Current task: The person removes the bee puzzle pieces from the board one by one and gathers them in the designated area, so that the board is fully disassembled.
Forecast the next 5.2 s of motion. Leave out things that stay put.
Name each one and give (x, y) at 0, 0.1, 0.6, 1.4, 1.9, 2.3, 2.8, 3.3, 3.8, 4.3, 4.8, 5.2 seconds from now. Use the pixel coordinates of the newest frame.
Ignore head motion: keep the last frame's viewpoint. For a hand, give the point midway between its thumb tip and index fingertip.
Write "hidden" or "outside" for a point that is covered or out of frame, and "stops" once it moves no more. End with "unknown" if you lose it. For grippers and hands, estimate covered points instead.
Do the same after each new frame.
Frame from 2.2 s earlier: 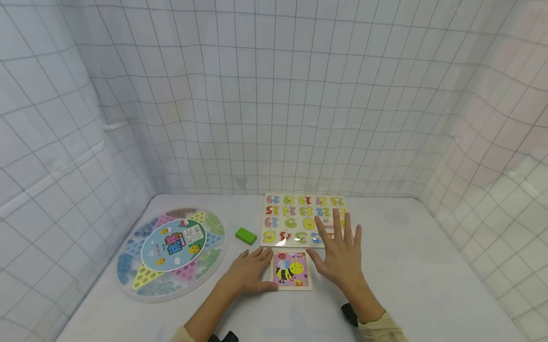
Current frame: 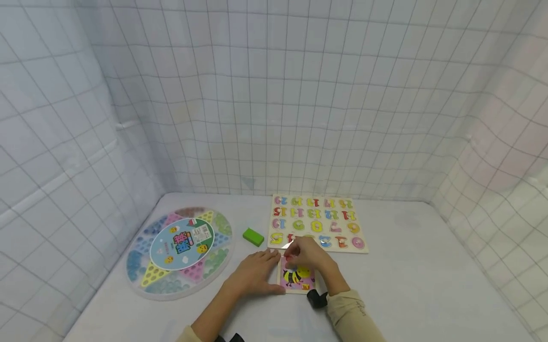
pink puzzle piece with red balloon: (289, 259) (289, 259) (290, 259) (303, 260) (324, 263) (331, 264) (331, 264) hidden hidden hidden hidden hidden
right hand: (275, 261) (276, 261) (278, 262) (291, 260) (315, 263) (323, 265) (321, 264) (302, 262) (289, 261) stops

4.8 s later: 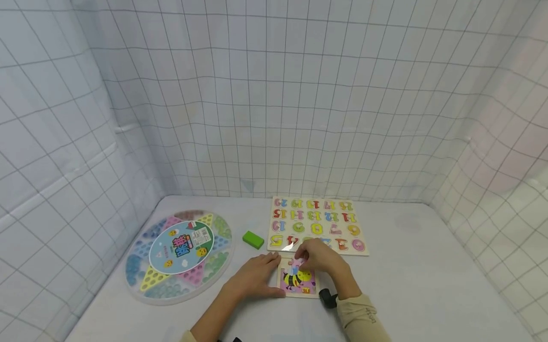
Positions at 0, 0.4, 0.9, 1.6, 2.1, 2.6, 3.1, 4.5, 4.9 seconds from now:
pink puzzle edge piece: (298, 263) (299, 262) (298, 262) (308, 261) (328, 262) (345, 267) (346, 267) hidden hidden
right hand: (289, 264) (289, 264) (289, 265) (301, 263) (320, 264) (337, 267) (338, 267) (309, 264) (299, 265)

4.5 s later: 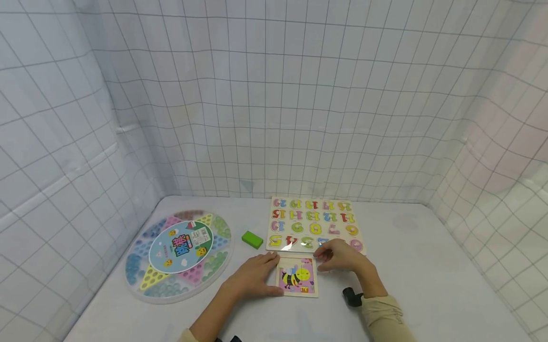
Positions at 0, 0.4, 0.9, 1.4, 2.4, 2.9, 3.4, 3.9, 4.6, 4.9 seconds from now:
pink puzzle corner piece with antennae: (307, 264) (308, 264) (308, 264) (308, 264) (308, 264) (315, 263) (329, 264) (349, 266) (360, 268) (359, 268)
right hand: (307, 264) (298, 264) (298, 265) (298, 266) (299, 264) (307, 264) (321, 263) (341, 265) (351, 268) (351, 269)

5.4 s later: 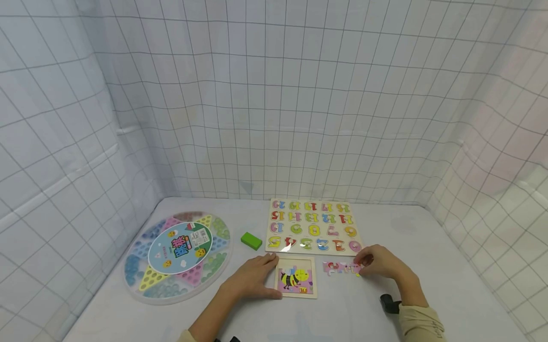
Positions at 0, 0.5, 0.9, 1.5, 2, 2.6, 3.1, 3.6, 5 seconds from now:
puzzle piece with bee tail: (285, 277) (285, 277) (285, 277) (284, 276) (284, 276) (284, 276) (284, 275) (286, 275) (326, 276)
right hand: (348, 268) (329, 265) (296, 269) (275, 273) (275, 277) (275, 276) (275, 276) (276, 275) (317, 277)

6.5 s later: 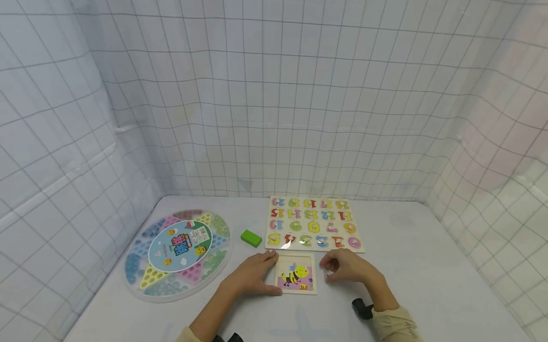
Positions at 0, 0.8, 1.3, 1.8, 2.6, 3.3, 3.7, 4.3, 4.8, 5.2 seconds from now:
puzzle piece with bee stripes: (295, 274) (295, 273) (295, 272) (295, 272) (296, 272) (306, 271) (317, 271) (339, 272) (345, 276) (345, 276)
right hand: (314, 274) (285, 270) (287, 272) (287, 272) (287, 271) (299, 269) (310, 271) (332, 273) (338, 277) (337, 277)

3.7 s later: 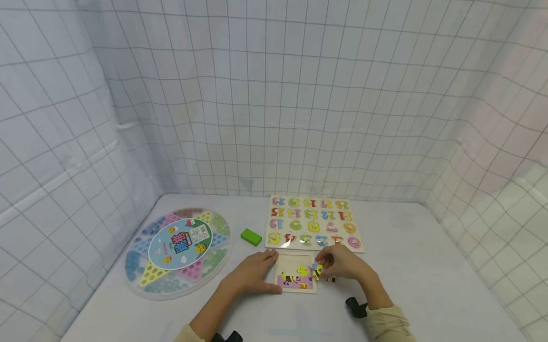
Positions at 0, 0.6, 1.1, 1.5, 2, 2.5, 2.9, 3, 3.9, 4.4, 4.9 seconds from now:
puzzle piece with bee stripes: (317, 271) (338, 272) (344, 276) (344, 276) (344, 277) (339, 280) stops
right hand: (309, 270) (332, 273) (337, 276) (337, 277) (336, 277) (331, 274) (309, 273) (306, 273) (296, 273) stops

